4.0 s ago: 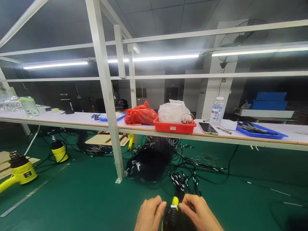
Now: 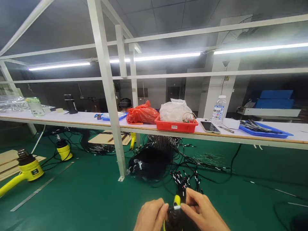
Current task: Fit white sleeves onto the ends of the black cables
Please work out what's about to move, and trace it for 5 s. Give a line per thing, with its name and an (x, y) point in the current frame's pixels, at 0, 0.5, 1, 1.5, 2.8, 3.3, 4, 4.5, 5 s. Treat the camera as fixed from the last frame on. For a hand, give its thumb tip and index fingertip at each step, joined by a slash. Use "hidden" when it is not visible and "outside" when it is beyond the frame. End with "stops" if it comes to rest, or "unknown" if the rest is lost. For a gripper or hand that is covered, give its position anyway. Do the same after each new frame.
black cable with white sleeve: hidden hidden hidden hidden hidden hidden (177, 209) (176, 203) (176, 203)
right hand: (182, 204)/(190, 210) (181, 200)/(188, 206) (183, 199)/(187, 209) (182, 199)/(188, 213) (206, 207)/(205, 202) (204, 204)/(197, 198) (182, 204)/(190, 214) (182, 201)/(188, 208) (183, 198)/(186, 209)

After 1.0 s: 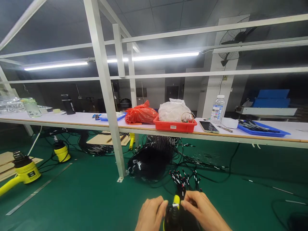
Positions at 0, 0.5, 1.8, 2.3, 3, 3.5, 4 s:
black cable with white sleeve: hidden hidden hidden hidden (177, 210) (176, 204) (175, 203)
right hand: (183, 200)/(187, 210) (181, 200)/(187, 214) (206, 207)/(204, 202) (203, 204)/(196, 198) (181, 205)/(189, 215) (181, 202)/(187, 208) (182, 199)/(185, 210)

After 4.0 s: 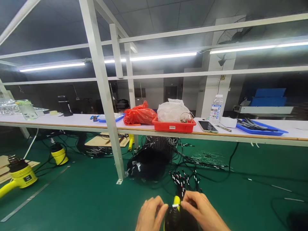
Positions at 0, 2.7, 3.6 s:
black cable with white sleeve: hidden (177, 219) (175, 205)
left hand: (164, 205)/(164, 213) (168, 222)/(167, 224) (166, 205)/(165, 216)

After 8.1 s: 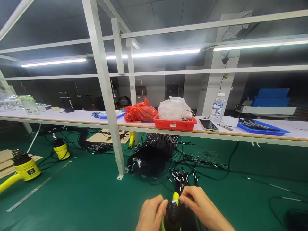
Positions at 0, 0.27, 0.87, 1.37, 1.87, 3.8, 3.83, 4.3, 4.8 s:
black cable with white sleeve: hidden hidden hidden hidden hidden hidden hidden (175, 211) (174, 204)
left hand: (164, 200)/(163, 214) (165, 203)/(164, 212) (166, 200)/(164, 217) (165, 200)/(164, 216) (164, 198)/(160, 230) outside outside (170, 211)/(163, 218) (164, 202)/(162, 220)
right hand: (182, 195)/(183, 205) (182, 197)/(183, 205) (181, 195)/(184, 208) (180, 193)/(184, 208) (181, 193)/(190, 213) (184, 230)/(177, 217) (184, 230)/(177, 217) (182, 206)/(188, 215) (181, 200)/(186, 206)

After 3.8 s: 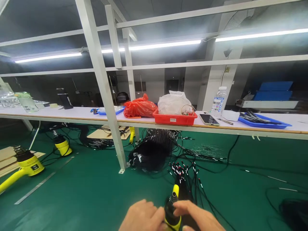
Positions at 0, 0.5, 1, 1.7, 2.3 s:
black cable with white sleeve: hidden (175, 202) (173, 195) (174, 192) (174, 192)
left hand: (162, 221)/(155, 226) (169, 202)/(163, 209) (164, 194)/(162, 210) (166, 196)/(165, 202) (165, 195)/(165, 201)
right hand: (183, 220)/(177, 207) (181, 197)/(188, 206) (180, 192)/(185, 197) (181, 189)/(183, 195) (181, 188)/(183, 194)

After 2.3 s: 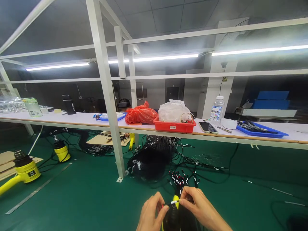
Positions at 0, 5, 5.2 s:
right hand: (181, 198)/(183, 204) (179, 221)/outside (178, 214)/(184, 226)

